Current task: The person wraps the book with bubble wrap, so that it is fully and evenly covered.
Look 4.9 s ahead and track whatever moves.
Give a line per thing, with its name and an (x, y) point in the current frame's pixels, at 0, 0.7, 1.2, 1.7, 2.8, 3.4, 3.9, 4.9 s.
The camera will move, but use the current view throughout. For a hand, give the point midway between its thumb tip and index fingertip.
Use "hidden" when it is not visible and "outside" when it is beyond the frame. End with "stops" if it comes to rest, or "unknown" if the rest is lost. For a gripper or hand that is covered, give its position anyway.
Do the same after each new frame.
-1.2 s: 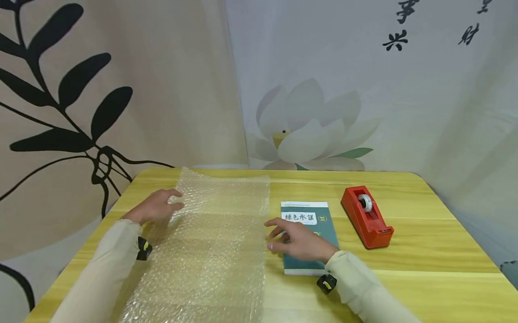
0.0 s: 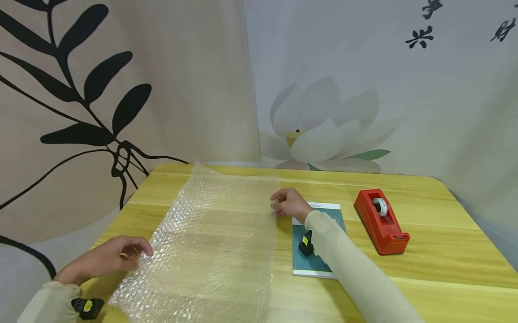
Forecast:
clear bubble wrap sheet: (215, 240) (205, 231) (207, 231) (203, 230) stops
left hand: (143, 260) (142, 230) (156, 219) (196, 218) (276, 226) (289, 232) (291, 224) (299, 235)
right hand: (266, 203) (266, 216) (273, 217) (289, 226) (332, 234) (335, 238) (334, 238) (329, 242)

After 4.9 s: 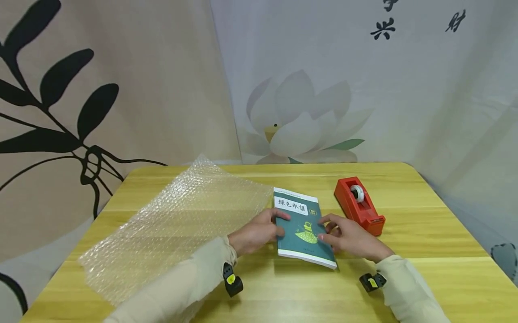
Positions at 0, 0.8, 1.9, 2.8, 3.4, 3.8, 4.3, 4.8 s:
teal paperback book: (301, 226) (292, 212) (255, 210) (221, 210) (212, 210) (206, 211) (200, 212) (194, 213)
left hand: (283, 228) (269, 216) (232, 217) (199, 217) (190, 217) (184, 215) (177, 218) (170, 222)
right hand: (312, 232) (307, 214) (270, 211) (240, 217) (230, 217) (222, 218) (216, 220) (208, 223)

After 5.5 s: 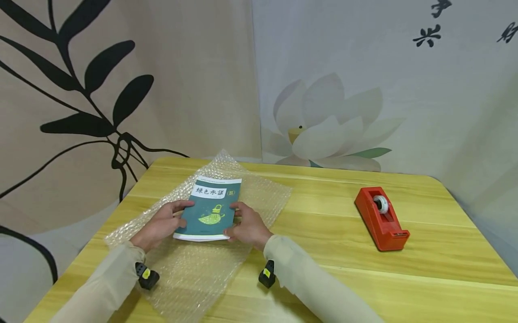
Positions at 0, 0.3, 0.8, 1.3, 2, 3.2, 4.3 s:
right hand: (222, 219) (222, 219) (220, 221) (223, 222) (223, 222) (221, 227) (221, 232)

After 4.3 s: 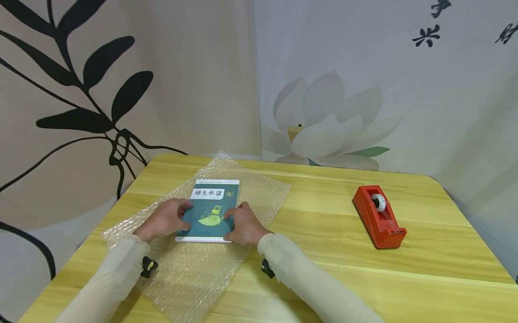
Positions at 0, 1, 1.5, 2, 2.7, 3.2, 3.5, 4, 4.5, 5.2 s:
clear bubble wrap sheet: (202, 230) (202, 230) (202, 230) (202, 230) (204, 231) (204, 220) (204, 216) (206, 210) stops
left hand: (187, 217) (180, 238) (172, 269) (169, 274) (168, 277) (169, 263) (169, 243) (172, 230) (176, 225) (179, 216)
right hand: (220, 230) (220, 230) (220, 231) (221, 235) (217, 266) (212, 248) (220, 242) (220, 224) (223, 225) (231, 221)

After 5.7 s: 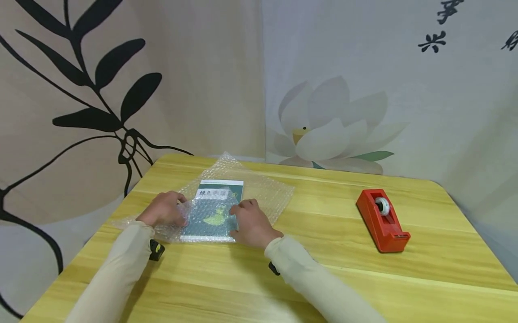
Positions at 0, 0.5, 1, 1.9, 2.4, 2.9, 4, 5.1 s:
left hand: (182, 215) (182, 215) (192, 194) (202, 171) (213, 173) (212, 184) (207, 203) (204, 206)
right hand: (226, 224) (217, 226) (218, 230) stops

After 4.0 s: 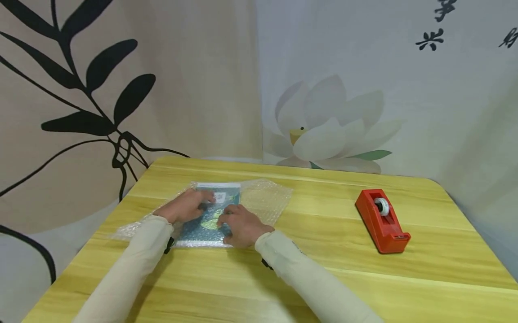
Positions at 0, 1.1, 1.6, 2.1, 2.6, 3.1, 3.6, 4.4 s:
clear bubble wrap sheet: (210, 214) (210, 214) (210, 214) (210, 213) (209, 214) (212, 213) (212, 213) (228, 211)
left hand: (204, 206) (201, 209) (158, 220) (131, 225) (127, 223) (150, 215) (162, 230) (186, 232)

